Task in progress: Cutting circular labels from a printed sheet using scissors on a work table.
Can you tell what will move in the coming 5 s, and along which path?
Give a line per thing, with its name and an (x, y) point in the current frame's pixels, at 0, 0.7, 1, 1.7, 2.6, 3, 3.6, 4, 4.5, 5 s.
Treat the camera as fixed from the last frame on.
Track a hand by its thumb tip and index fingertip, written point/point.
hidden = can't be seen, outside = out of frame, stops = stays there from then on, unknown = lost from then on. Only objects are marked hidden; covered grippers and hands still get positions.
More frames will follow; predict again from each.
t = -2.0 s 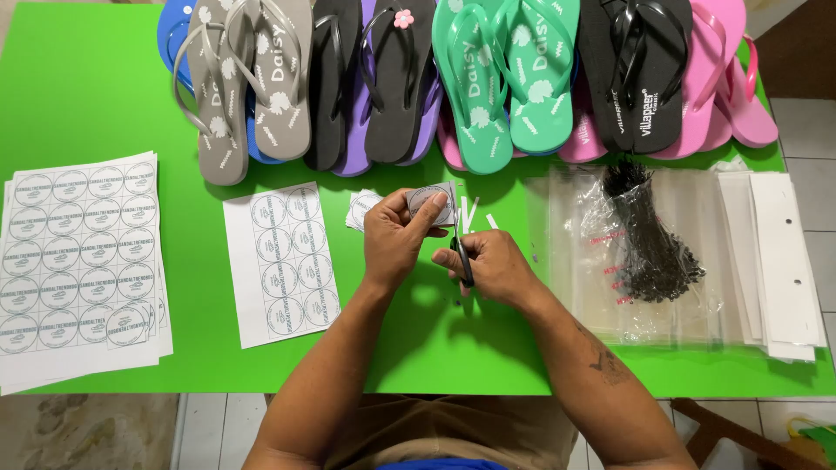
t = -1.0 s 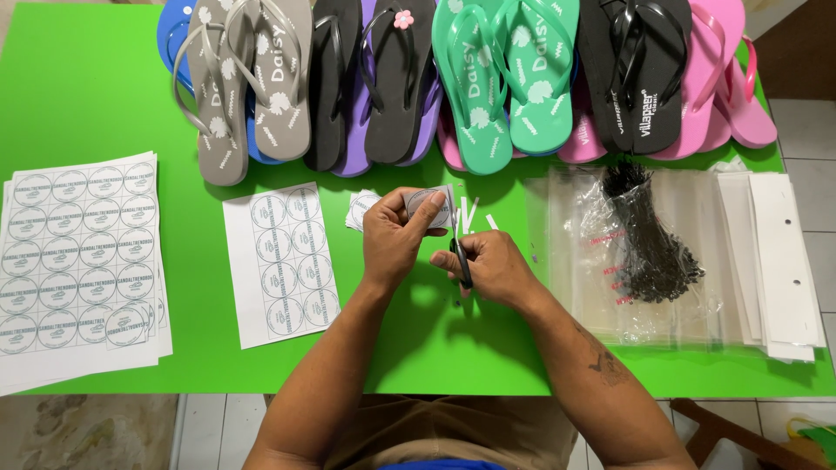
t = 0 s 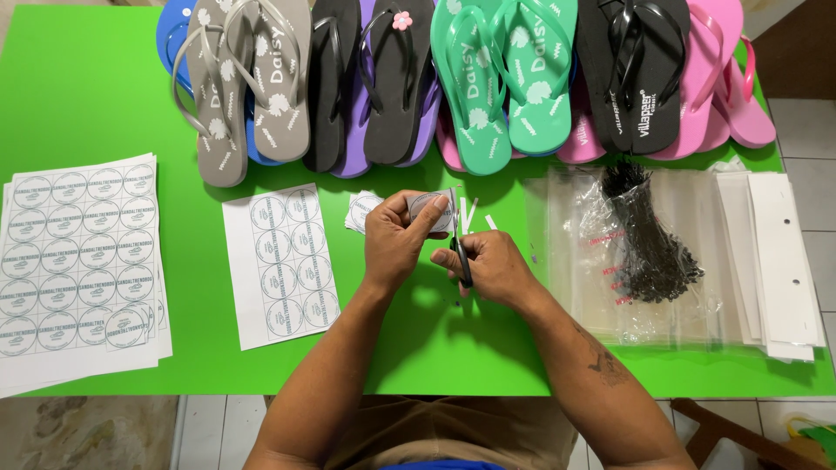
black-handled scissors: (460, 248) (459, 248) (461, 245) (498, 211) (490, 214) (489, 213) (489, 213) (489, 213) (485, 215) (482, 219)
small square-cut paper label: (431, 211) (432, 212) (432, 211) (368, 182) (372, 213) stops
paper sheet with eight circular labels: (282, 265) (282, 265) (282, 265) (282, 265) (282, 265) (282, 265) (286, 277) (275, 323) (260, 333) (300, 328)
left hand: (442, 200)/(439, 200) (443, 200)/(440, 200) (445, 201)/(443, 199) (375, 170)/(372, 175) (373, 215)/(353, 199) (339, 180)/(326, 180) (330, 272)/(291, 244) (298, 327)/(231, 299) (278, 333)/(193, 313) (262, 330)/(263, 304)
right hand: (431, 252)/(451, 276) (430, 251)/(452, 276) (430, 244)/(453, 279) (488, 195)/(464, 232) (471, 205)/(459, 235) (470, 205)/(459, 234) (468, 206)/(460, 237) (470, 213)/(454, 240) (467, 215)/(453, 239) (461, 224)/(453, 240)

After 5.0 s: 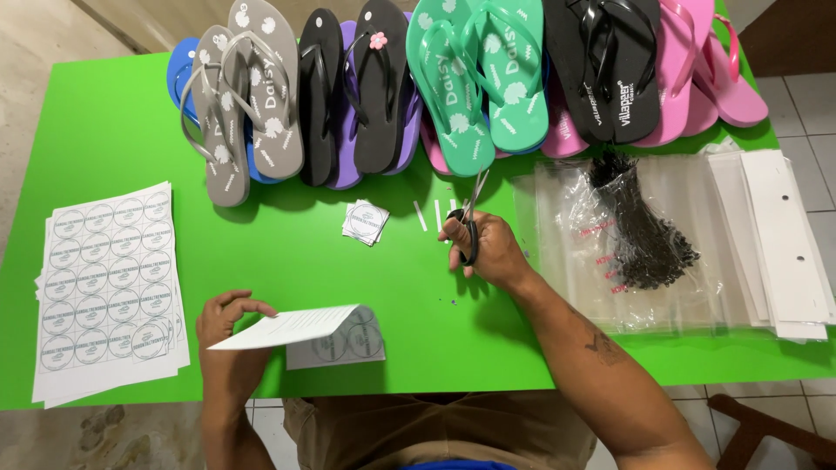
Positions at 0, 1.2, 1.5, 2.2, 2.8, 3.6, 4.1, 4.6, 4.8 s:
black-handled scissors: (468, 218) (481, 212) (481, 212) (479, 217) (445, 253) stops
paper sheet with eight circular labels: (300, 332) (384, 160) (384, 162) (338, 133) (345, 142) (388, 150) stops
left hand: (271, 338)/(270, 313) (385, 185)/(381, 195) (344, 173)/(356, 182) (372, 183)/(361, 184) (385, 191)/(375, 195) (426, 216)/(413, 204) stops
right hand: (445, 224)/(443, 241) (447, 218)/(472, 193) (452, 220)/(473, 193) (442, 229)/(448, 226) (424, 272)/(456, 287) (422, 262)/(443, 292) stops

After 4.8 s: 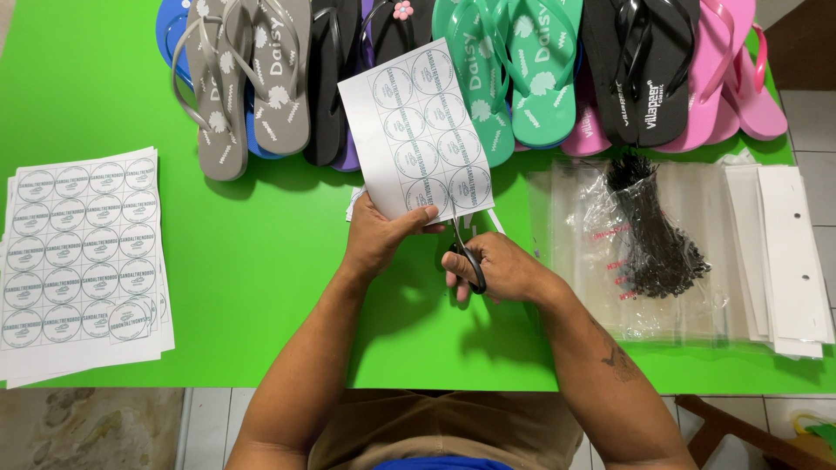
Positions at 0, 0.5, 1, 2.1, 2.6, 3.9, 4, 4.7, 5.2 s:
paper sheet with eight circular labels: (417, 134) (416, 133) (413, 131) (410, 128) (406, 139) (409, 141) (409, 141) (413, 147) (417, 153)

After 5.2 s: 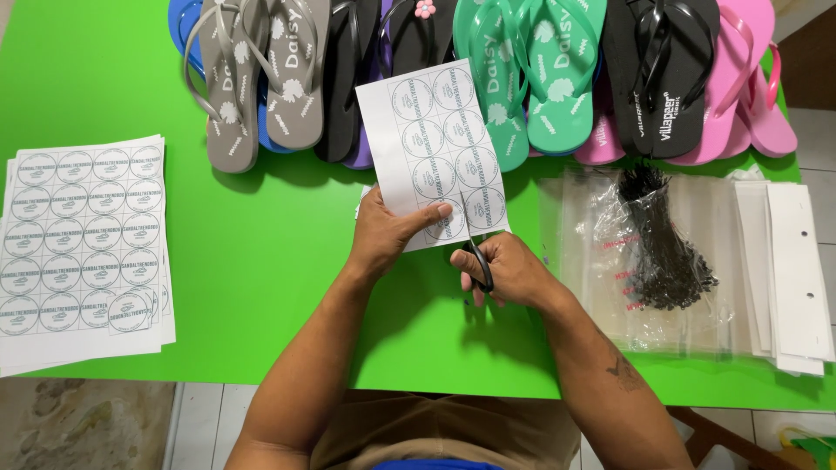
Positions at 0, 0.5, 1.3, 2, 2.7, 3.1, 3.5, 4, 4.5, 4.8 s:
paper sheet with eight circular labels: (432, 155) (432, 154) (433, 154) (430, 165) (429, 165) (429, 165) (429, 164) (434, 171) stops

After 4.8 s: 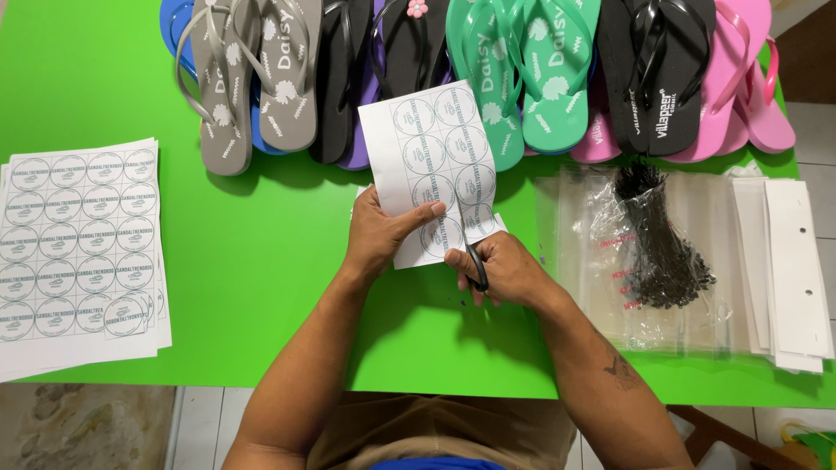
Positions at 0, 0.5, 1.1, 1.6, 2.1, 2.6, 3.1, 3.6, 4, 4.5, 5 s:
paper sheet with eight circular labels: (428, 174) (427, 173) (428, 174) (428, 177) (417, 185) stops
right hand: (443, 251)/(463, 289) (442, 250)/(464, 290) (443, 252)/(466, 290) (440, 257)/(465, 288) (436, 269)/(465, 294) stops

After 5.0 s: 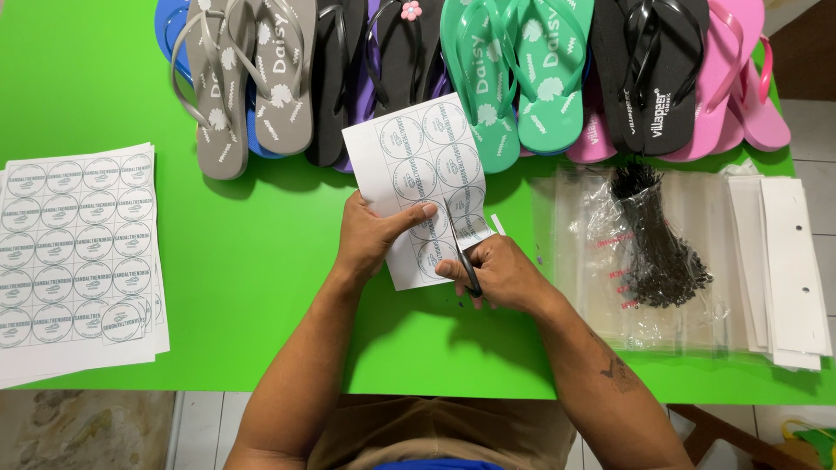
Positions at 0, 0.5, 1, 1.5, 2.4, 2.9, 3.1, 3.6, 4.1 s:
paper sheet with eight circular labels: (417, 189) (427, 196) (426, 195) (425, 195) (424, 196) (421, 198) (416, 198) (424, 206) (424, 207)
left hand: (444, 209)/(425, 189) (455, 219)/(431, 200) (452, 220)/(425, 202) (451, 217)/(423, 201) (451, 216)/(427, 201) (436, 203)/(414, 191) (427, 194)/(405, 181) (443, 209)/(422, 195) (443, 207)/(422, 194)

